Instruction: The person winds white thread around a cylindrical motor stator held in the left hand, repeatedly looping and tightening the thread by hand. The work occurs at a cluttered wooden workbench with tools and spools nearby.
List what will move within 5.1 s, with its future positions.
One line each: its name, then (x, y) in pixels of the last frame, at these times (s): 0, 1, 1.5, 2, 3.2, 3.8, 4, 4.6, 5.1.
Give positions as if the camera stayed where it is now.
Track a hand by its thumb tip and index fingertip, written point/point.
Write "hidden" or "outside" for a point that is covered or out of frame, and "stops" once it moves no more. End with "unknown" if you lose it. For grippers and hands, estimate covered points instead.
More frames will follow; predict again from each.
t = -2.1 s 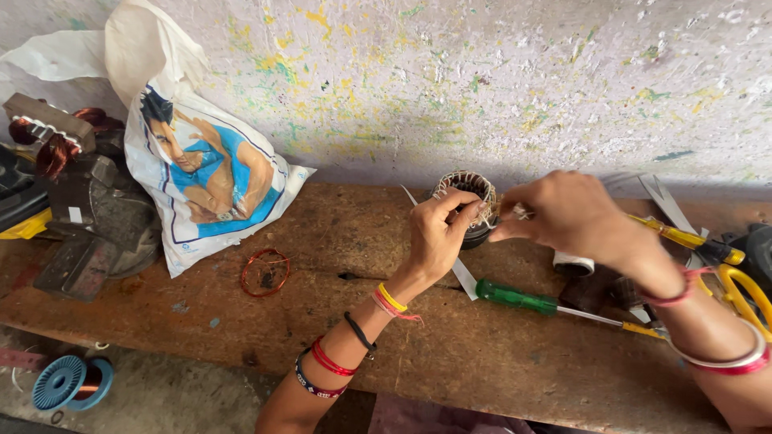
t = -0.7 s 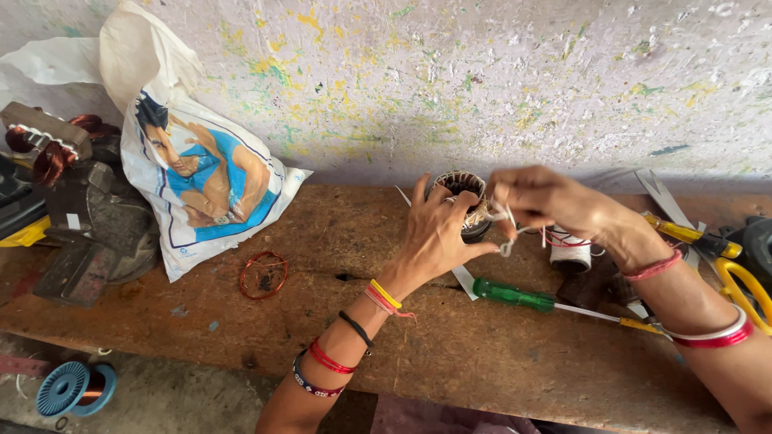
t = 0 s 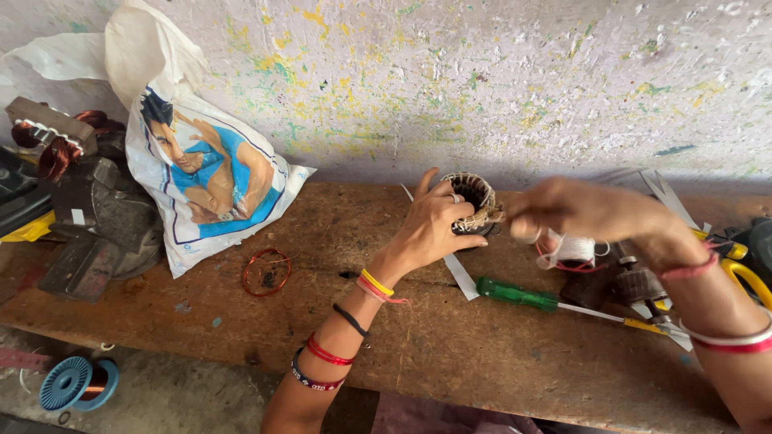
length of white thread: (540, 241) (518, 217) (479, 238) (523, 268) (501, 212) (503, 220) stops
left hand: (485, 242)/(474, 218) (490, 244)/(477, 210) (497, 236)/(475, 212) (484, 237)/(466, 218) (479, 211)/(475, 209) (485, 212)/(484, 214) (483, 209)/(481, 213) (488, 216)/(484, 225) (491, 215)/(489, 220)
right hand: (505, 230)/(523, 245) (504, 204)/(505, 214) (452, 291)/(463, 285) (487, 238)/(487, 243) (549, 160)/(535, 156) (495, 196)/(491, 190) (493, 194)/(492, 187) (501, 189)/(501, 183) (498, 207)/(493, 191)

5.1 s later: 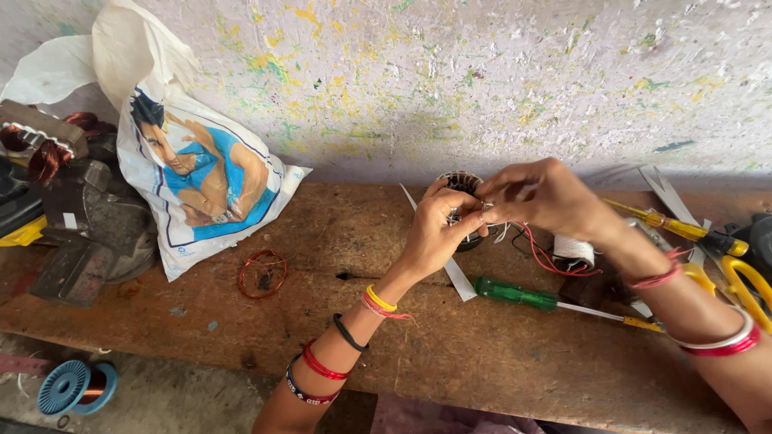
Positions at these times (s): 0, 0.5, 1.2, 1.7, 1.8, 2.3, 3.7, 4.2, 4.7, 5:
length of white thread: (497, 223) (502, 218) (504, 213) (495, 208) (494, 208) (492, 208) (489, 206) (496, 217) (487, 216) (496, 227)
left hand: (485, 215)/(484, 220) (479, 208)/(479, 214) (476, 207)/(475, 204) (473, 201)/(468, 207) (473, 201)/(469, 207) (474, 202)/(470, 206) (472, 200)/(468, 206) stops
right hand: (493, 206)/(487, 190) (552, 132)/(553, 137) (507, 197)/(501, 199) (514, 255)/(553, 263) (513, 256)/(550, 261) (505, 256)/(541, 264) (485, 247)/(509, 241) (492, 207)/(489, 194) (478, 199)/(470, 191) (467, 206)/(461, 200)

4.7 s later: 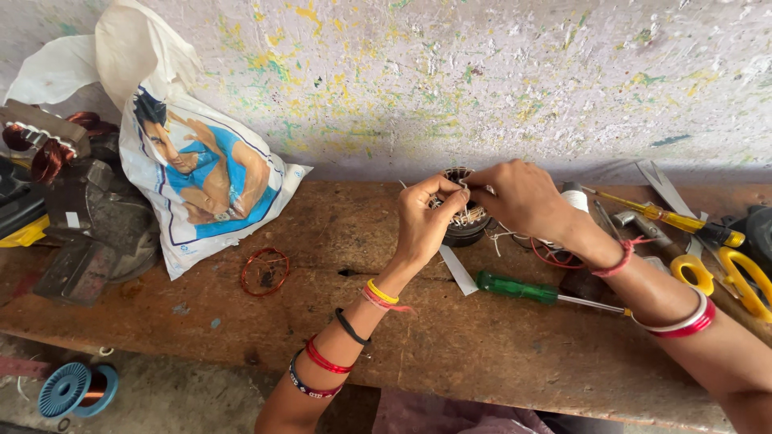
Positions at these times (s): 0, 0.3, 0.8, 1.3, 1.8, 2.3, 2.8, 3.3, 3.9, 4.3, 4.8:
length of white thread: (482, 211) (491, 221) (493, 218) (494, 217) (484, 219) (485, 180) (547, 160) (526, 202) (489, 211) (488, 205) (506, 201)
right hand: (474, 195)/(466, 187) (463, 201)/(457, 196) (473, 166)/(467, 161) (475, 186)/(472, 180) (472, 184)/(463, 179) (511, 127)/(512, 110) (715, 55)/(717, 48) (665, 135)/(653, 130) (496, 203)/(493, 195) (491, 194)/(491, 193) (513, 188)/(505, 193)

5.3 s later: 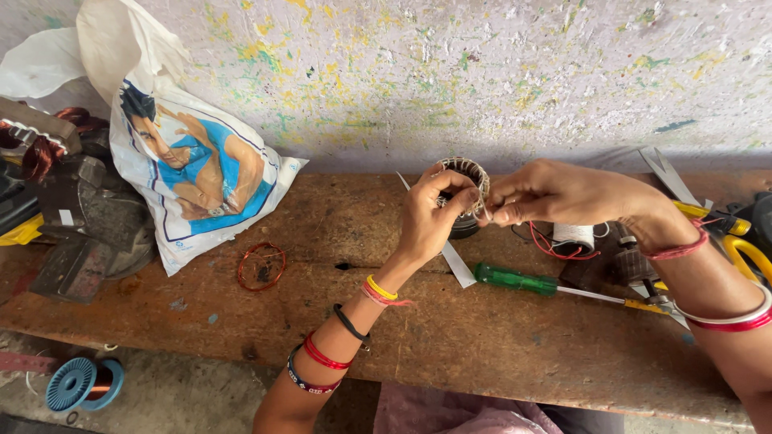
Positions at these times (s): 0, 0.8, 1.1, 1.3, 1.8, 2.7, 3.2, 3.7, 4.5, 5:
length of white thread: (485, 207) (516, 183) (527, 155) (522, 157) (522, 191) (511, 212) (485, 232) (522, 184) (498, 193) (476, 219)
left hand: (473, 193)/(471, 190) (474, 193)/(474, 188) (472, 200)/(475, 185) (467, 202)/(477, 191) (464, 199)/(479, 175) (479, 215)/(472, 198) (488, 230)/(470, 189) (482, 230)/(468, 198) (459, 204)/(458, 190) (461, 217)/(460, 191)
right hand: (500, 219)/(483, 215) (557, 157)/(557, 179) (568, 102)/(549, 125) (563, 99)/(544, 131) (538, 135)/(544, 166) (513, 200)/(526, 223) (478, 296)/(514, 293) (551, 131)/(557, 165) (504, 204)/(528, 181) (492, 227)/(487, 233)

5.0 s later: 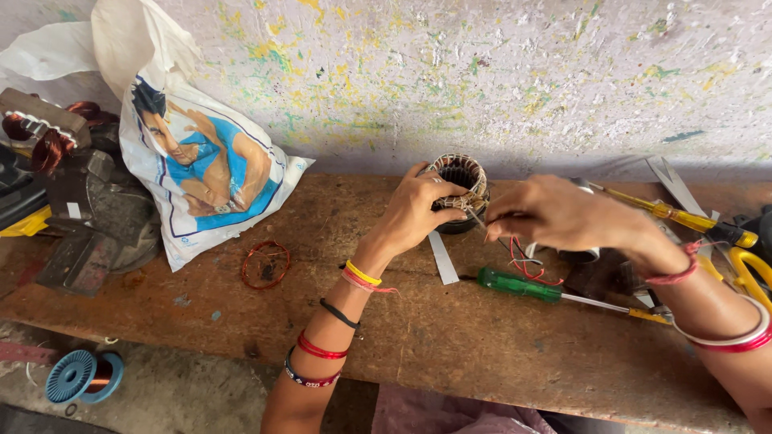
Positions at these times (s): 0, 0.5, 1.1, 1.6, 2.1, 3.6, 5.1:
length of white thread: (480, 221) (457, 224) (500, 191) (489, 181) (525, 170) (479, 198) (468, 188)
left hand: (466, 218)/(465, 193) (476, 227)/(460, 189) (472, 231)/(463, 195) (466, 211)/(462, 193) (461, 191)/(460, 193) stops
right hand: (497, 229)/(491, 234) (458, 261)/(461, 265) (524, 185)/(519, 189) (510, 164)/(517, 159) (565, 134)/(556, 134) (495, 208)/(493, 198) (486, 216)/(487, 214)

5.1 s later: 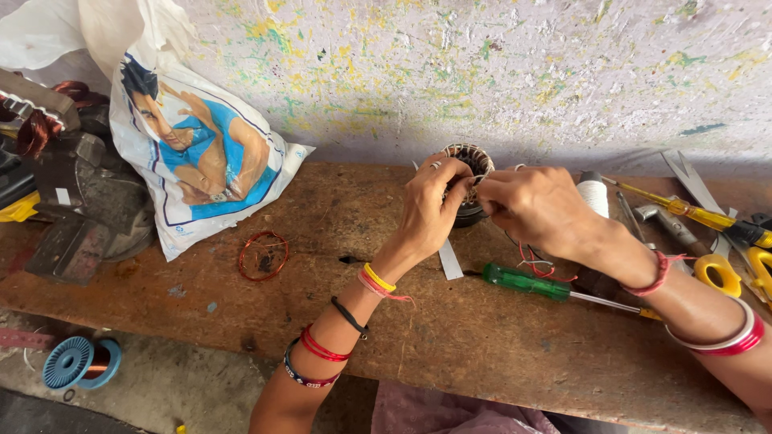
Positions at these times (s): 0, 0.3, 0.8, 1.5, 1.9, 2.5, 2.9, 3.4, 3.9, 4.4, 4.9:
length of white thread: (480, 178) (478, 179) (484, 180) (491, 185) (493, 188) (488, 182) (487, 183) (487, 181) (500, 210) stops
right hand: (497, 209)/(499, 206) (489, 216)/(484, 199) (494, 218)/(483, 210) (521, 190)/(510, 187) (512, 232)/(490, 217) (515, 235)/(518, 238) (507, 233)/(505, 225) (496, 215)/(478, 196) (476, 162)/(464, 156) (473, 181)/(483, 171) (469, 169)/(469, 168)

